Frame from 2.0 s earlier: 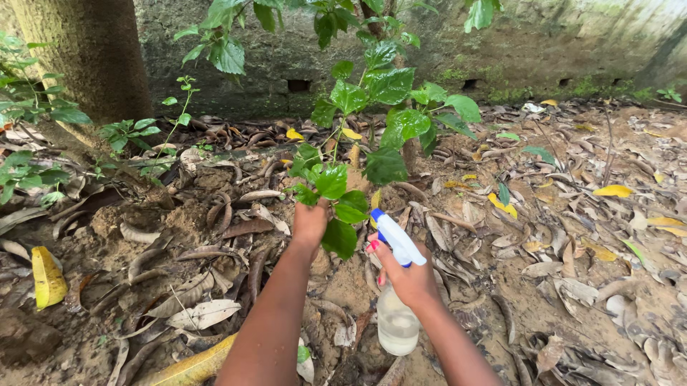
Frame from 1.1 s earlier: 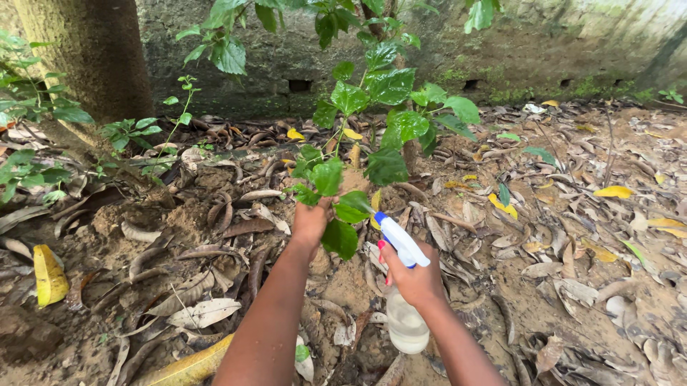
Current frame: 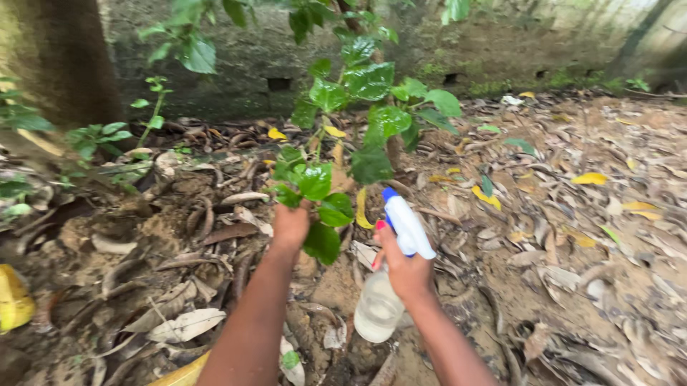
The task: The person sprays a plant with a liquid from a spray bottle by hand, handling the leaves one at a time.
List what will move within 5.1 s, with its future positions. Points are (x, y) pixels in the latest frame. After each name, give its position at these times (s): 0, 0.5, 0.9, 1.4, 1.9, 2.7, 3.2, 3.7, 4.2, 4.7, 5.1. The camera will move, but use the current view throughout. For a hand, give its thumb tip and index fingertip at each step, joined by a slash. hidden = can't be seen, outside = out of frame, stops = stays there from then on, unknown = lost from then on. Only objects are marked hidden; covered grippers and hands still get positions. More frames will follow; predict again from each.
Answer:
clear spray bottle with white and blue nozzle: (391, 273) (402, 272) (404, 271) (395, 280) (391, 277) (397, 290) (405, 291) (405, 290) (401, 288) (410, 270) (409, 274)
right hand: (383, 229)/(384, 219) (406, 225)/(406, 217) (409, 226)/(410, 222) (397, 230)/(398, 217) (390, 231)/(388, 224) (391, 235)/(388, 236) (402, 237)/(397, 239) (402, 238)/(400, 237) (391, 241)/(389, 249) (421, 221)/(419, 225) (424, 223)/(424, 217)

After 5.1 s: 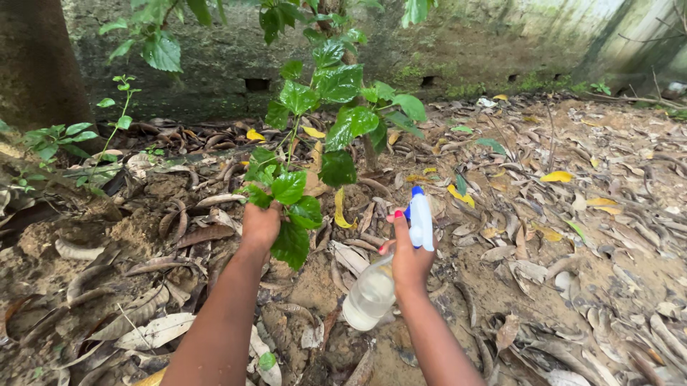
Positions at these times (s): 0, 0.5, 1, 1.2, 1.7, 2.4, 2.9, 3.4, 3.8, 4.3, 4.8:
clear spray bottle with white and blue nozzle: (386, 268) (390, 264) (387, 268) (388, 265) (370, 261) (356, 262) (355, 263) (354, 262) (354, 265) stops
leafy green plant branch: (287, 192) (287, 191) (285, 192) (285, 192) (278, 188) (278, 184) (277, 183) (275, 183) (275, 184) (274, 182) (278, 174)
left hand: (279, 202)/(282, 199) (280, 201)/(282, 202) (279, 201)/(283, 202) (280, 201)/(283, 201) (282, 196)/(278, 190) (291, 193)/(294, 192) (289, 193)/(292, 198) (288, 194)/(293, 194) (288, 192)/(292, 193) (286, 190)/(291, 191) (294, 182)/(295, 182)
right hand: (400, 217)/(400, 211) (399, 220)/(399, 218) (395, 222)/(400, 210) (390, 221)/(388, 223) (370, 217)/(368, 206) (359, 216)/(356, 201) (355, 216)/(353, 202) (354, 216)/(351, 202) (351, 220)/(349, 214) (357, 217)/(353, 204) (361, 220)/(357, 206)

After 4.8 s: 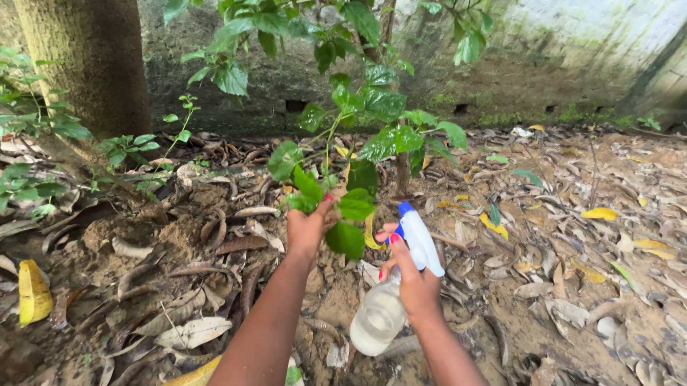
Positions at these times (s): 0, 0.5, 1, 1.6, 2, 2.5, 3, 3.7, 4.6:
clear spray bottle with white and blue nozzle: (391, 286) (385, 294) (381, 293) (380, 304) (382, 303) (388, 302) (388, 300) (390, 288) (407, 289)
leafy green plant branch: (315, 190) (308, 190) (307, 197) (309, 205) (310, 201) (306, 203) (306, 202) (332, 205) (325, 206)
left hand: (329, 199)/(330, 198) (321, 198)/(319, 200) (319, 206)/(317, 204) (321, 215)/(315, 211) (327, 215)/(323, 219) (323, 218)/(313, 220) (323, 219)/(314, 220) (347, 224)/(343, 223) (339, 222)/(337, 220)
right hand: (395, 240)/(391, 226) (382, 243)/(375, 232) (362, 252)/(357, 245) (365, 254)/(361, 247) (361, 259)/(363, 259) (367, 255)/(371, 258) (374, 256)/(376, 258) (387, 249)/(389, 241) (404, 246)/(404, 250)

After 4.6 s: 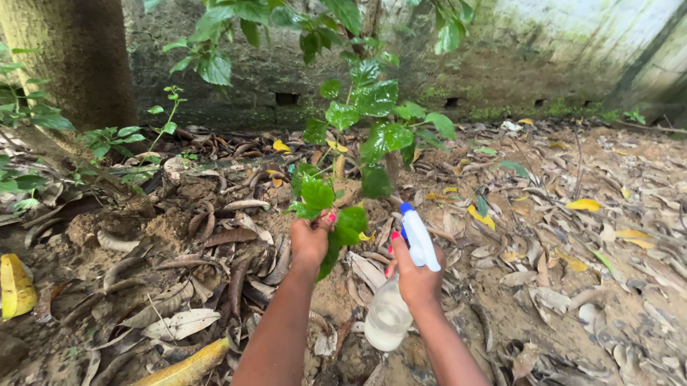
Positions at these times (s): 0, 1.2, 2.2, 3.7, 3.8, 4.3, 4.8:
left hand: (332, 215)/(330, 214) (323, 219)/(325, 218) (323, 216)/(324, 218) (323, 219)/(323, 216) (323, 219)/(322, 216) (317, 222)/(319, 218) (318, 221)/(315, 219)
right hand: (395, 239)/(396, 243) (410, 236)/(414, 229) (416, 240)/(413, 238) (421, 239)/(417, 242) (421, 239)/(415, 236) (412, 236)/(408, 240) (411, 235)/(415, 231)

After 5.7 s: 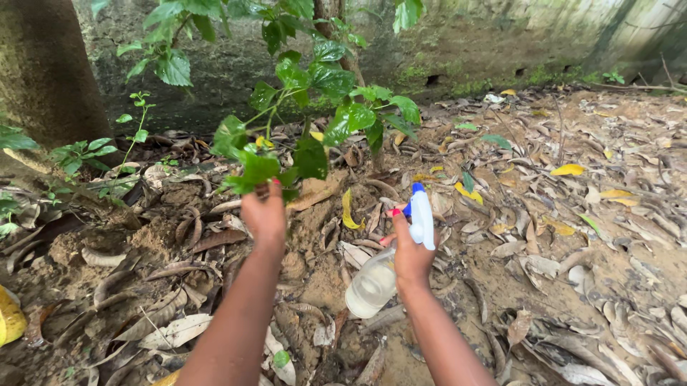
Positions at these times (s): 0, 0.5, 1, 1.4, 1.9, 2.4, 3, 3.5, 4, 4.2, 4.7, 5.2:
clear spray bottle with white and blue nozzle: (390, 258) (379, 249) (374, 259) (375, 259) (370, 261) (385, 254) (385, 256) (388, 255) (385, 261) (387, 265) (382, 248) (359, 247)
leafy green plant branch: (259, 166) (254, 140) (262, 166) (270, 175) (272, 171) (273, 171) stops
left hand: (275, 183)/(269, 186) (238, 150)/(202, 78) (277, 202)/(290, 156) (279, 215)/(288, 171) (275, 216)/(293, 174) (276, 216)/(292, 174) (267, 219)/(293, 174) (272, 220)/(292, 175) (270, 221)/(291, 176) (270, 220)/(290, 176) (275, 220)/(292, 179) (276, 223)/(295, 181)
right hand: (397, 214)/(399, 209) (381, 210)/(384, 200) (367, 218)/(362, 215) (365, 219)/(362, 212) (359, 220)/(359, 215) (389, 213)/(394, 213) (397, 211)/(398, 215) (396, 210)/(400, 210) (395, 213)/(399, 215) (394, 218)/(396, 225) (384, 209)/(388, 209) (353, 213)/(353, 206)

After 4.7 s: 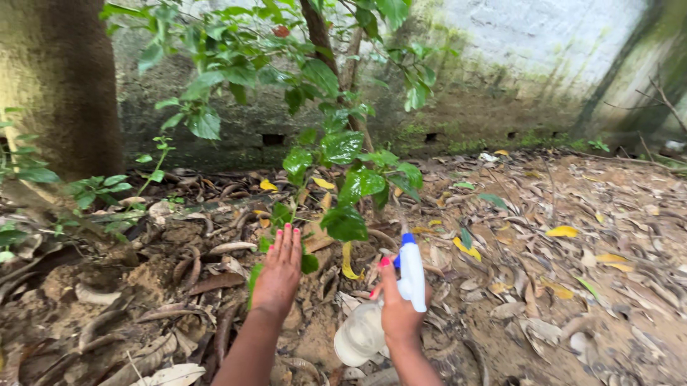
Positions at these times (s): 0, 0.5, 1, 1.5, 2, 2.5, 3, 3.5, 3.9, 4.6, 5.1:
clear spray bottle with white and blue nozzle: (381, 306) (360, 305) (337, 316) (341, 313) (344, 317) (339, 320) (336, 320) (338, 322) (334, 332) (340, 340) (324, 346)
left hand: (276, 269)/(296, 229) (276, 272)/(299, 231) (286, 269)/(295, 230) (286, 268)/(295, 232) (286, 271)/(295, 235) (285, 272)/(295, 235) (284, 273)/(296, 236) (284, 274)/(297, 236) (288, 274)/(298, 236) (288, 274)/(298, 234) (294, 267)/(298, 233)
right hand: (385, 266)/(388, 266) (356, 270)/(356, 263) (326, 279)/(328, 273) (324, 280)/(329, 283) (327, 283)/(330, 290) (324, 288)/(327, 286) (324, 288)/(322, 276) (319, 294)/(320, 290) (307, 300)/(311, 303) (300, 321)/(304, 313) (285, 336)/(291, 329)

